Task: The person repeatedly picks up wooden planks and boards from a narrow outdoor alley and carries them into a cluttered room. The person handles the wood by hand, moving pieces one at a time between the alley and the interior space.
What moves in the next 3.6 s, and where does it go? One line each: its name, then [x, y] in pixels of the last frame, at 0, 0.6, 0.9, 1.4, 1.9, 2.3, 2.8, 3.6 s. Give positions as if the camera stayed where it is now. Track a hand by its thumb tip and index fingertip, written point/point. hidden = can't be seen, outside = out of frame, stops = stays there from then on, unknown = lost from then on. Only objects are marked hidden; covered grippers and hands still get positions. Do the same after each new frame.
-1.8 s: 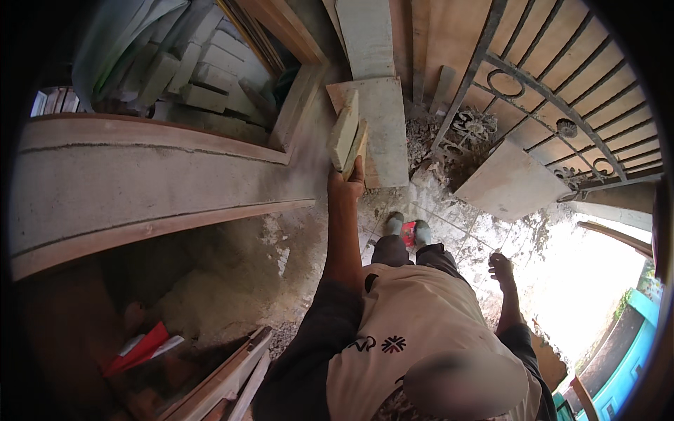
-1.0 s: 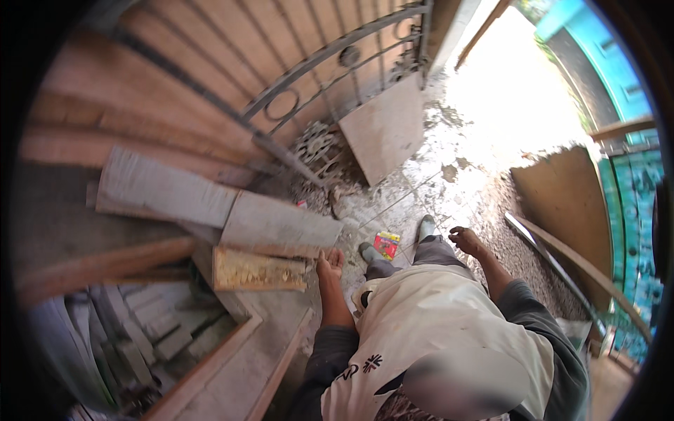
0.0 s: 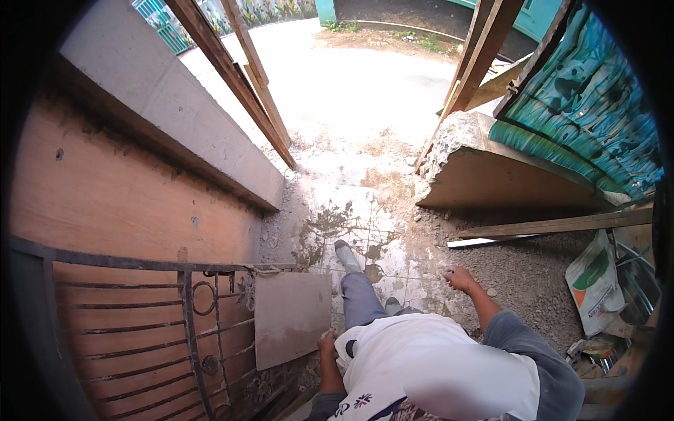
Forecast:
left hand: [332, 328]/[333, 329] [281, 191]/[283, 192] [300, 177]/[301, 182] [294, 152]/[294, 159] [302, 101]/[302, 107] [321, 102]/[323, 111] [360, 54]/[375, 64] [300, 122]/[300, 129]
right hand: [443, 275]/[444, 276] [408, 241]/[404, 247] [402, 214]/[403, 220] [392, 103]/[395, 113] [386, 115]/[385, 121] [397, 101]/[402, 106] [365, 63]/[369, 68] [388, 147]/[387, 152]

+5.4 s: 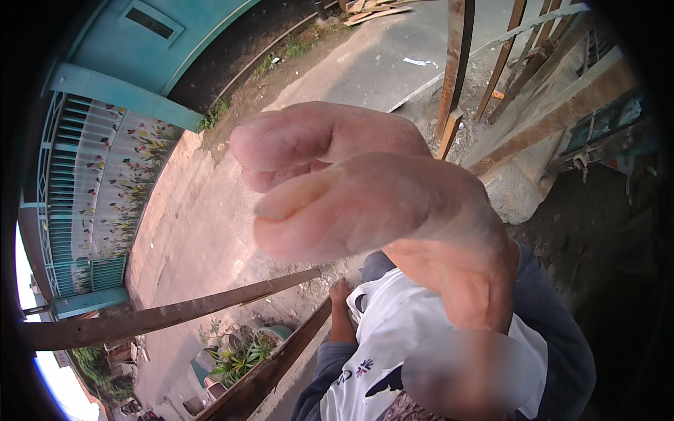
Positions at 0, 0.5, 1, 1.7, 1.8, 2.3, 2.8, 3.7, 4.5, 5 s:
long white cement-coated plank: [480, 46] [480, 46] [480, 46] [442, 56] [449, 59] [476, 45] outside outside [286, 32] [355, 49]
left hand: [344, 280]/[344, 281] [347, 271]/[342, 271] [299, 225]/[300, 228] [293, 208]/[297, 212] [296, 212]/[301, 216] [306, 193]/[310, 196] [294, 146]/[296, 149] [304, 36]/[311, 33] [315, 59]/[330, 63] [359, 125]/[380, 115]
right hand: [333, 340]/[266, 165] [353, 187]/[312, 95] [402, 116]/[408, 119] [454, 52]/[478, 72] [470, 53]/[486, 75] [464, 54]/[472, 63] [413, 33]/[423, 38] [307, 49]/[324, 45] [313, 95]/[326, 89] [340, 175]/[359, 178]

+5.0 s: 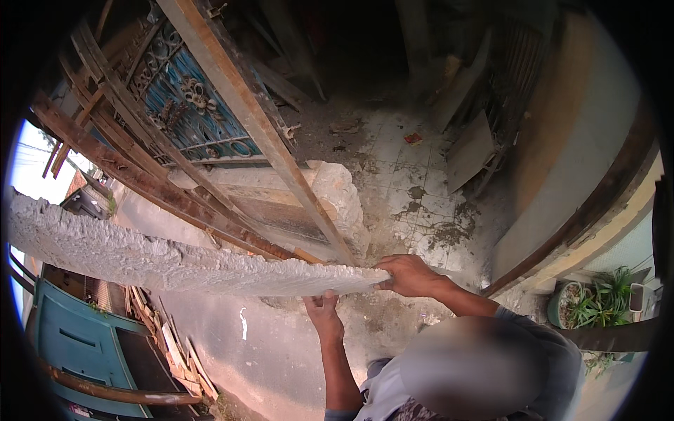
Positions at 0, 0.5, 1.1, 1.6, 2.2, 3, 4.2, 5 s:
long white cement-coated plank: [258, 275] [367, 137] [511, 175] [524, 168] [517, 116] [497, 74] [461, 48] [473, 78]
left hand: [328, 288]/[313, 279] [405, 221]/[386, 206] [366, 307]/[364, 307] [381, 283]/[380, 285] [378, 242]/[381, 239] [377, 179]/[377, 185] [380, 132]/[379, 139] [388, 122]/[387, 129]
right hand: [379, 287]/[376, 272] [439, 239]/[448, 230] [501, 217]/[506, 215] [509, 209]/[514, 208] [498, 167]/[501, 168] [488, 99]/[491, 104] [464, 48]/[469, 52] [483, 72]/[489, 71]

